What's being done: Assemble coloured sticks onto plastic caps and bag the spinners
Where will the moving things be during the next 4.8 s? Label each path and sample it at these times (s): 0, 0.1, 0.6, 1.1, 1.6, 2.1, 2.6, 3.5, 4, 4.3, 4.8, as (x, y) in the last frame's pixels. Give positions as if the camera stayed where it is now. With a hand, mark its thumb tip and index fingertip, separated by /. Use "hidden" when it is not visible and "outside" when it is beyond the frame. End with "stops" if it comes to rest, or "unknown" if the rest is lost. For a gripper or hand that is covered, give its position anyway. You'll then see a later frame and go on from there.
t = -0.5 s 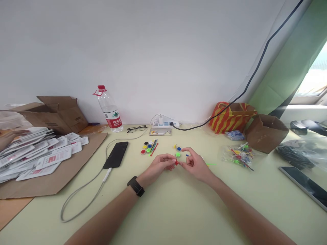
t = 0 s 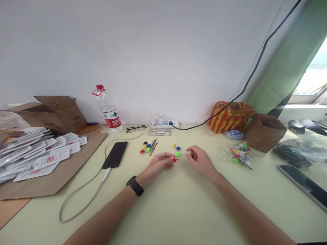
red spinner (cap with stick): (175, 160) (174, 161) (173, 161) (170, 159) (167, 156) (167, 155) (167, 155) (167, 155) (167, 155) (167, 155) hidden
green plastic cap: (177, 154) (177, 154) (177, 154) (177, 154) (177, 160) (177, 165) (177, 166) (175, 161) stops
green stick: hidden hidden hidden hidden hidden hidden hidden (183, 157) (173, 161) (173, 165) (175, 163)
left hand: (175, 161)/(175, 158) (176, 162)/(171, 162) (171, 162)/(176, 159) (175, 165)/(181, 158) (184, 180)/(186, 161) (179, 169)/(182, 165) (181, 169)/(179, 165) (181, 166)/(178, 161) (181, 166)/(180, 161) (182, 166)/(183, 163) (178, 166)/(181, 162)
right hand: (188, 155)/(187, 153) (193, 151)/(193, 150) (196, 153)/(193, 153) (198, 162)/(198, 162) (202, 163)/(200, 164) (201, 163)/(199, 164) (200, 158)/(199, 160) (191, 150)/(189, 147) (181, 163)/(180, 155) (181, 164)/(177, 159) (182, 164)/(176, 163)

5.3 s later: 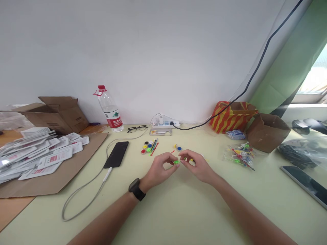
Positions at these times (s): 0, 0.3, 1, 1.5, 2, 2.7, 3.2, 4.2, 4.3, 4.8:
left hand: (179, 165)/(178, 164) (177, 161)/(177, 155) (177, 159)/(175, 154) (178, 162)/(178, 158) (177, 158)/(176, 156) (177, 158)/(176, 156) (178, 160)/(177, 157) (179, 162)/(179, 159) (179, 162)/(179, 159) (173, 158)/(174, 154)
right hand: (182, 160)/(178, 157) (187, 155)/(183, 150) (189, 153)/(182, 152) (181, 161)/(181, 152) (185, 157)/(186, 145) (183, 156)/(186, 150) (183, 158)/(184, 151) (182, 161)/(181, 148) stops

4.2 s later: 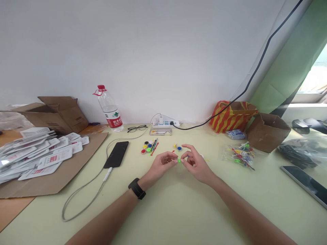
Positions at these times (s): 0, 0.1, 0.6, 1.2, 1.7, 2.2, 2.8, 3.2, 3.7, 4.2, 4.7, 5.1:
red spinner (cap with stick): hidden hidden (168, 156) (167, 154) (163, 152) stops
green plastic cap: (179, 160) (179, 161) (177, 163) (170, 160) (168, 158) (166, 155) (166, 155) (166, 155) (166, 155) (166, 155) hidden hidden
green stick: (180, 161) (180, 165) (178, 167) (167, 163) (165, 161) (163, 159) (163, 159) (163, 159) (163, 159) hidden hidden hidden
blue plastic cap: (179, 148) (179, 148) (179, 148) (179, 148) (179, 148) (179, 148) (179, 148) (179, 148) (179, 148) (179, 165) (176, 161) (177, 160)
blue stick: hidden hidden hidden (193, 157) (192, 157) (195, 149) (185, 149) (184, 149) (184, 149) (184, 160) (177, 157) (172, 160)
left hand: (179, 161)/(179, 159) (180, 162)/(180, 159) (173, 158)/(174, 154) (169, 162)/(176, 159) (176, 169)/(181, 167) (182, 181)/(185, 168) (181, 178)/(183, 167) (181, 178)/(183, 167) (181, 179)/(184, 167) (179, 170)/(182, 164) (181, 166)/(178, 159) (180, 164)/(181, 159)
right hand: (182, 161)/(181, 148) (182, 161)/(180, 149) (180, 161)/(180, 150) (196, 145)/(196, 146) (199, 159)/(198, 161) (201, 152)/(201, 155) (195, 154)/(189, 156) (193, 156)/(186, 155) (193, 156)/(185, 155) (192, 158)/(190, 162) (184, 156)/(186, 154) (183, 159)/(181, 159)

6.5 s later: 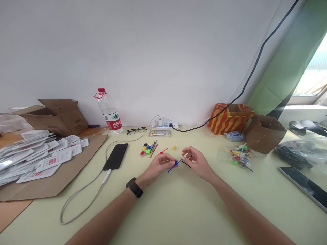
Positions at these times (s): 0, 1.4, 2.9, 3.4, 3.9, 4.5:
right hand: (182, 157)/(183, 154) (179, 163)/(179, 153) (182, 160)/(180, 153) (182, 161)/(179, 153) (181, 166)/(177, 153) (183, 160)/(179, 151)

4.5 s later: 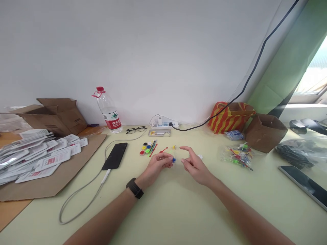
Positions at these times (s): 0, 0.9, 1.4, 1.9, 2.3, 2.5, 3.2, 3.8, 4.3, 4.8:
blue plastic cap: (174, 160) (175, 163) (176, 164) (176, 165) (175, 166) (172, 161) (173, 158) (169, 152) stops
blue stick: (174, 159) (176, 164) (177, 164) (178, 165) (176, 167) (172, 163) (174, 156) (170, 150) stops
black stick: hidden hidden hidden (185, 162) (185, 162) (185, 163) (195, 149) (197, 155) (179, 159) (174, 164)
black plastic cap: (192, 155) (192, 155) (192, 155) (192, 155) (192, 155) (192, 155) (192, 155) (190, 155) (174, 166) (176, 164)
left hand: (174, 159)/(173, 160) (176, 161)/(175, 162) (176, 161)/(176, 163) (180, 168)/(174, 168) (175, 168)/(178, 166) (170, 165)/(171, 166) (168, 165)/(173, 165) (178, 176)/(183, 165) (179, 171)/(177, 167) (181, 169)/(181, 164)
right hand: (183, 160)/(179, 150) (184, 161)/(182, 146) (180, 166)/(176, 153) (185, 160)/(181, 154) (192, 165)/(194, 167) (192, 167)/(193, 168) (201, 153)/(199, 154) (200, 158)/(197, 160) (187, 159)/(182, 157) (180, 166)/(179, 158)

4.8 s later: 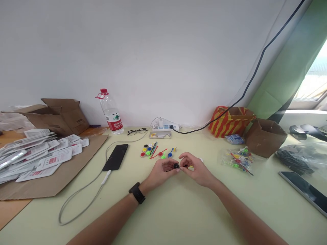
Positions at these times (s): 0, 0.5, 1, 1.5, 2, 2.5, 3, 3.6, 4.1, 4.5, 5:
black stick: (174, 166) (171, 169) (177, 166) (179, 166) (178, 164) (178, 162) (178, 164) (177, 161) (165, 150) (157, 144) (165, 148)
black plastic cap: (176, 166) (176, 166) (174, 166) (178, 164) (176, 162) (177, 162) (176, 163) (175, 161) (165, 149) (156, 144) (165, 149)
left hand: (182, 171)/(181, 166) (180, 170)/(182, 167) (178, 169)/(177, 168) (178, 166)/(178, 161) (177, 164)/(176, 160) (177, 164)/(176, 160) (178, 167)/(177, 164) (176, 163)/(175, 160) (163, 149)/(165, 148) (154, 144)/(158, 142) (164, 153)/(160, 152)
right hand: (180, 168)/(179, 161) (181, 167)/(178, 162) (182, 164)/(179, 160) (184, 159)/(183, 156) (184, 163)/(189, 143) (183, 162)/(181, 153) (181, 164)/(179, 154) (188, 154)/(182, 153) (196, 147)/(194, 146) (201, 144)/(201, 146) (199, 160)/(200, 160)

